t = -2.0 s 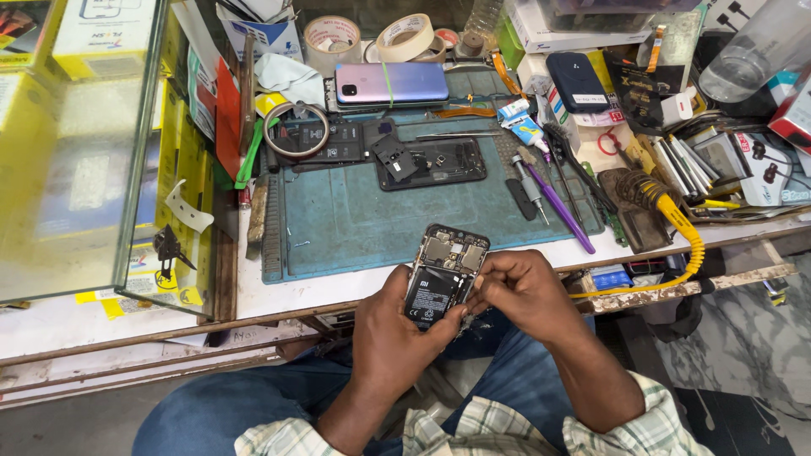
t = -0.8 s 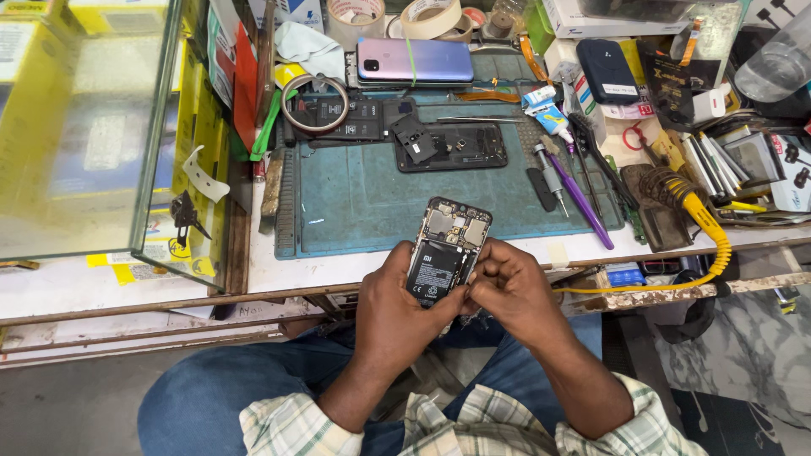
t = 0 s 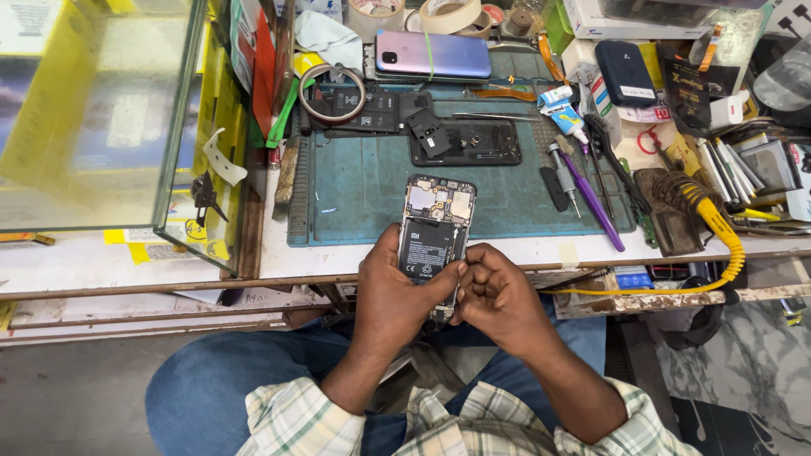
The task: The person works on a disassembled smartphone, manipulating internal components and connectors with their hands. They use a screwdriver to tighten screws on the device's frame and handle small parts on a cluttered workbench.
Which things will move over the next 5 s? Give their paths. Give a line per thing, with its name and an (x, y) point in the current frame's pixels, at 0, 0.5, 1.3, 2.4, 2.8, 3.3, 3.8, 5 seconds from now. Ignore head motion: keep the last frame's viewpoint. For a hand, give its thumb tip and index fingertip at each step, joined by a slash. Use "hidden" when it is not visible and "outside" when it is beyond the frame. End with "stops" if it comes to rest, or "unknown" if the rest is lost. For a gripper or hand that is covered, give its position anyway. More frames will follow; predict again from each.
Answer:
opened smartphone with exposed battery: (433, 243) (428, 239) (421, 235) (426, 234) (432, 235) (446, 245) (453, 246) (421, 237)
left hand: (460, 263)/(439, 240) (454, 258)/(433, 237) (450, 252)/(428, 234) (456, 264)/(427, 237) (462, 267)/(429, 241) (473, 278)/(440, 248) (478, 281)/(448, 251) (455, 260)/(426, 227)
right hand: (461, 303)/(455, 271) (462, 296)/(451, 261) (457, 295)/(446, 258) (456, 299)/(449, 261) (462, 295)/(459, 273) (465, 306)/(456, 266) (468, 311)/(458, 267) (534, 251)/(534, 231)

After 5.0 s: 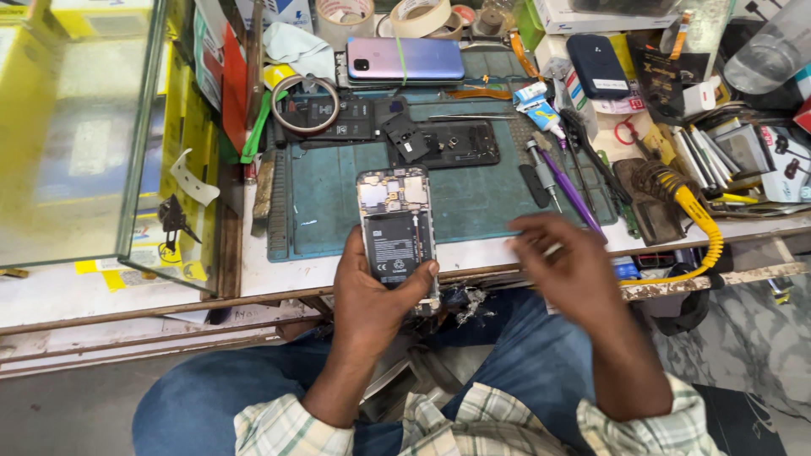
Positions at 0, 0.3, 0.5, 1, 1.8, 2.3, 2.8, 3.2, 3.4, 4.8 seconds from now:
gray precision screwdriver: (544, 174) (544, 174) (544, 174) (544, 174) (574, 199) (492, 248) (491, 252) (489, 253) (488, 256) (488, 271)
right hand: (513, 248)/(513, 228) (579, 202)/(582, 189) (597, 195)/(599, 182) (582, 172)/(580, 159) (554, 214)/(556, 199) (483, 250)/(469, 245) (474, 257)/(466, 252) (470, 259)/(463, 252) (469, 263)/(462, 257) (461, 282)/(460, 274)

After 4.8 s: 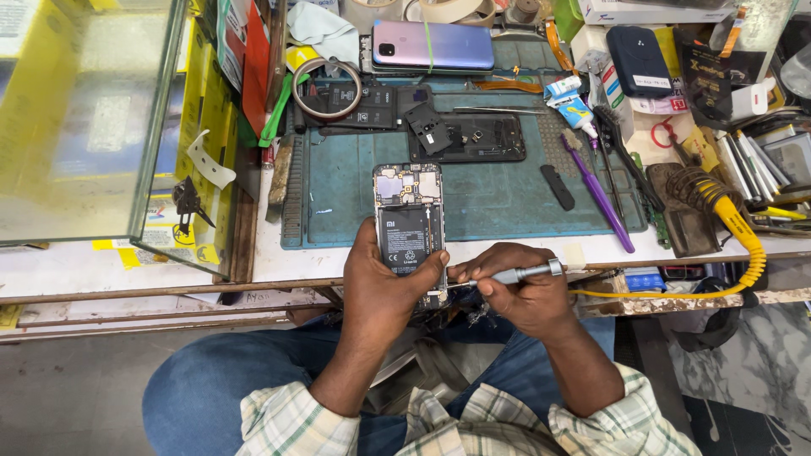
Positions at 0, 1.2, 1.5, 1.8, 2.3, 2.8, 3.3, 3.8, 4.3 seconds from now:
opened smartphone with exposed battery: (411, 236) (408, 235) (409, 235) (409, 235) (411, 239) (419, 241) (452, 256) (456, 282) (456, 281)
gray precision screwdriver: (508, 276) (510, 288) (509, 290) (510, 293) (598, 214) (582, 188) (591, 196) stops
left hand: (441, 254)/(415, 229) (439, 251)/(413, 226) (440, 251)/(414, 228) (439, 252)/(415, 227) (437, 248)/(417, 227) (422, 240)/(420, 227) (456, 268)/(453, 252) (428, 245)/(443, 245) (443, 259)/(445, 261)
right hand: (479, 285)/(477, 276) (478, 299)/(476, 288) (474, 298)/(473, 288) (479, 301)/(477, 291) (559, 214)/(557, 224) (570, 196)/(588, 179) (500, 236)/(490, 214) (476, 278)/(468, 238) (476, 267)/(471, 251)

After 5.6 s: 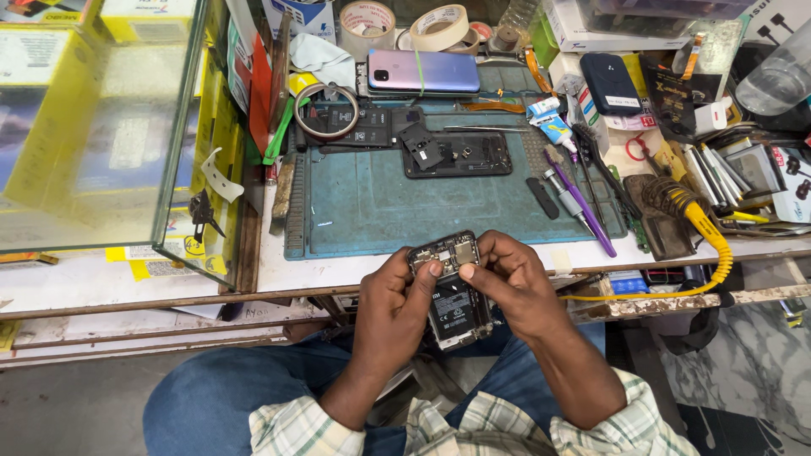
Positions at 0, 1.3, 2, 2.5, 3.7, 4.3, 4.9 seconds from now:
opened smartphone with exposed battery: (451, 290) (449, 291) (461, 298) (445, 263) (448, 229) (447, 227) (449, 220)
left hand: (438, 264)/(440, 267) (422, 259)/(438, 264) (430, 262)/(440, 275) (398, 247)/(412, 246) (393, 260)/(376, 220) (401, 263)/(381, 225) (401, 263)/(382, 223)
right hand: (463, 271)/(470, 267) (471, 252)/(460, 253) (468, 251)/(455, 249) (440, 317)/(462, 222) (470, 261)/(453, 195) (465, 262)/(457, 192) (463, 121)/(451, 102)

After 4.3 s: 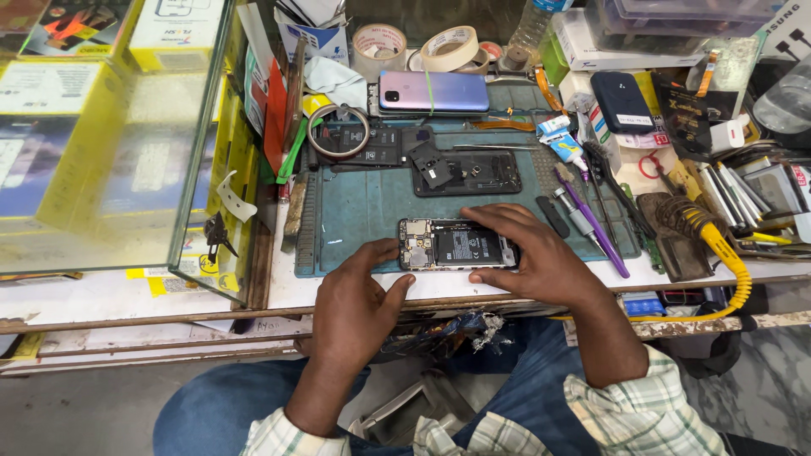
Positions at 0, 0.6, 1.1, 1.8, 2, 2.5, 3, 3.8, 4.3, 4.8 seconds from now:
tiny phone camera module: (475, 171) (475, 171) (466, 161) (451, 159) (417, 160) (393, 183) (394, 190) (402, 195) (489, 88) (414, 202)
left hand: (411, 280)/(392, 242) (412, 280)/(393, 241) (399, 275)/(380, 234) (402, 239)/(397, 211) (388, 187)/(392, 175) (385, 194)/(387, 181) (389, 195)/(394, 190) (395, 201)/(397, 197) (394, 200)/(394, 196) (386, 220)/(386, 205)
right hand: (475, 279)/(467, 210) (473, 140)/(461, 121) (477, 157)/(467, 147) (461, 167)/(456, 152) (431, 168)/(422, 152) (407, 187)/(396, 174) (405, 192)/(406, 183) (411, 194)/(409, 190) (497, 82)/(500, 86) (426, 199)/(421, 197)

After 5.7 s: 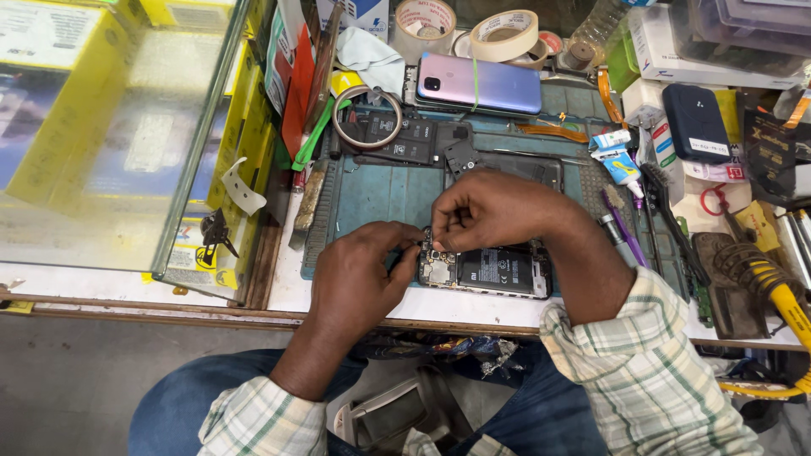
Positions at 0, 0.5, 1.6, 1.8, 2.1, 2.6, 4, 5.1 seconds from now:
left hand: (415, 253)/(419, 235) (415, 254)/(418, 237) (405, 255)/(409, 240) (410, 259)/(410, 246) (414, 276)/(412, 257) stops

